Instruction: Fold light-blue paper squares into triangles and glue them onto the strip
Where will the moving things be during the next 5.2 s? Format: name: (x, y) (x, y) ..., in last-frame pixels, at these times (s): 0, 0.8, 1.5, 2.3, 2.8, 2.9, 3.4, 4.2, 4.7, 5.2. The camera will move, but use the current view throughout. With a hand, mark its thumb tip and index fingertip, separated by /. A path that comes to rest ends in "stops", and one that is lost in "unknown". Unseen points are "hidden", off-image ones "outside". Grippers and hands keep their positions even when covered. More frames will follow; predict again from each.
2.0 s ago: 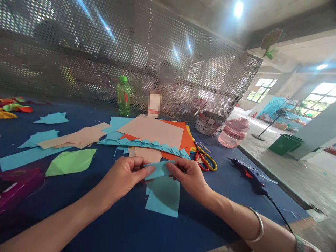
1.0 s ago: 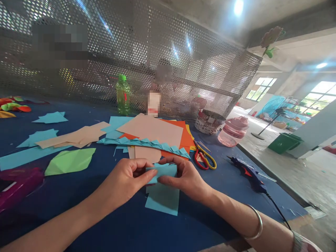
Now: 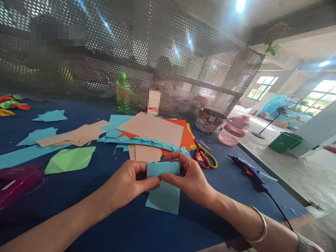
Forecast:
light-blue paper square: (163, 169) (169, 163) (163, 167) (160, 166) (161, 162) (163, 161) (157, 166) (162, 162) (160, 166) (154, 167)
left hand: (164, 180)/(160, 186) (157, 160)/(152, 165) (162, 174)/(158, 179) (160, 170)/(154, 176) (156, 167)/(147, 173) (155, 163)/(148, 168) (161, 172)/(161, 173) (154, 149)/(153, 158) (160, 169)/(162, 167) (159, 178)/(163, 170)
right hand: (159, 178)/(164, 162) (167, 165)/(172, 153) (160, 176)/(165, 159) (161, 169)/(167, 152) (163, 167)/(168, 153) (164, 165)/(169, 152) (159, 174)/(164, 159) (166, 165)/(169, 152) (166, 168)/(165, 156) (159, 182)/(149, 181)

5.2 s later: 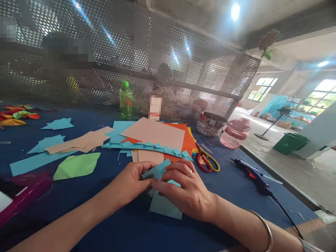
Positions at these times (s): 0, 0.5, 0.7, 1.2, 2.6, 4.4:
left hand: (162, 182)/(166, 174) (161, 177)/(164, 170) (163, 177)/(164, 171) (162, 181)/(162, 183) (164, 184)/(168, 178) unknown
right hand: (163, 186)/(153, 185) (161, 185)/(162, 187) (161, 184)/(163, 183) (163, 180)/(168, 181) (165, 178)/(170, 179) (164, 180)/(169, 163)

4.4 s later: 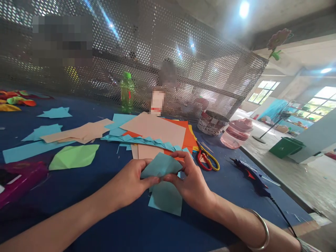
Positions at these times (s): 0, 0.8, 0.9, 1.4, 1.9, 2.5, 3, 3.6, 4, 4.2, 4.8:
light-blue paper square: (161, 166) (161, 160) (162, 161) (169, 157) (164, 158) (165, 158) (164, 159) (165, 161) stops
right hand: (164, 176)/(170, 159) (161, 172)/(160, 172) (162, 171)/(162, 172) (171, 165)/(173, 165) (167, 168)/(168, 167) (164, 174)/(165, 168) (162, 179)/(164, 170) (160, 182)/(164, 171) (161, 180)/(161, 167) (161, 179)/(165, 169) (160, 182)/(165, 165)

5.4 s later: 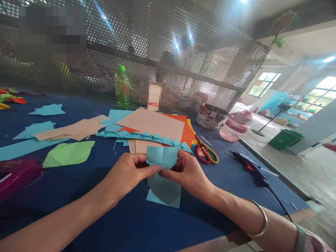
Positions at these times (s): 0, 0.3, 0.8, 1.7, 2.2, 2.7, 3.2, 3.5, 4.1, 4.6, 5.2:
light-blue paper square: (162, 157) (162, 158) (162, 157) (165, 156) (165, 156) (161, 159) (163, 159) (151, 152) (159, 159) (159, 157) (160, 154)
left hand: (165, 166)/(163, 164) (164, 168)/(163, 165) (164, 166)/(163, 163) (165, 166)/(162, 167) (160, 157)/(158, 171) (168, 171)/(164, 171) (168, 171)/(164, 168) (162, 160)/(158, 164) (158, 155)/(155, 162) (162, 156)/(156, 163) (160, 154)/(155, 160)
right hand: (157, 177)/(162, 160) (157, 176)/(162, 160) (155, 180)/(161, 161) (159, 173)/(165, 159) (159, 174)/(164, 157) (154, 180)/(162, 162) (154, 178)/(163, 159) (170, 161)/(171, 145) (170, 165)/(161, 170) (162, 168)/(165, 165) (161, 171)/(161, 167)

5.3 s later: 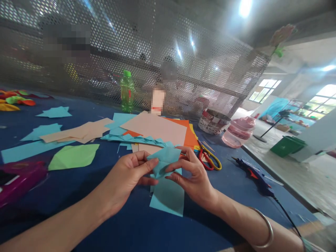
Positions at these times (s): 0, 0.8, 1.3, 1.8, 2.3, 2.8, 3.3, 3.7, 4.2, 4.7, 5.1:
light-blue paper square: (164, 160) (166, 162) (167, 162) (169, 162) (168, 162) (166, 164) (170, 168) (171, 169) (173, 168) (169, 167) (165, 164)
left hand: (165, 159)/(160, 165) (168, 162)/(162, 169) (169, 164)/(165, 171) (168, 165)/(165, 169) (168, 163)/(164, 167) (169, 165)/(159, 171) (174, 174)/(164, 177) (169, 180)/(162, 188) (167, 177)/(157, 185) (171, 168)/(166, 172) (168, 161)/(164, 165)
right hand: (165, 176)/(166, 173) (165, 174)/(174, 172) (165, 172)/(175, 171) (164, 173)/(178, 153) (165, 173)/(176, 152) (165, 172)/(171, 157) (163, 175)/(165, 177) (164, 172)/(170, 176) (167, 169)/(170, 172) (166, 169)/(167, 172) (169, 169)/(168, 161)

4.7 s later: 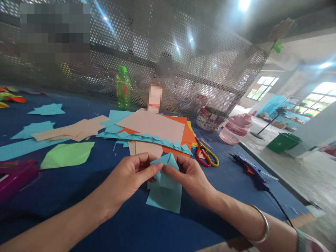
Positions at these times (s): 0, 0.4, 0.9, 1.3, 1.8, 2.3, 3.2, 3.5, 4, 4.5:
light-blue paper square: (165, 165) (161, 162) (156, 159) (158, 159) (160, 161) (161, 161) (161, 162) stops
left hand: (167, 165)/(162, 169) (165, 158)/(161, 163) (159, 154)/(161, 157) (164, 161)/(164, 156) (168, 166)/(165, 160) (170, 168)/(166, 161) (171, 174)/(167, 160) (170, 174)/(166, 160) (166, 177)/(165, 169) (168, 174)/(162, 168)
right hand: (163, 167)/(164, 169) (165, 166)/(165, 159) (173, 171)/(157, 171) (164, 174)/(158, 172) (163, 170)/(168, 169) (165, 168)/(172, 171) (161, 171)/(170, 153) (162, 172)/(170, 152) stops

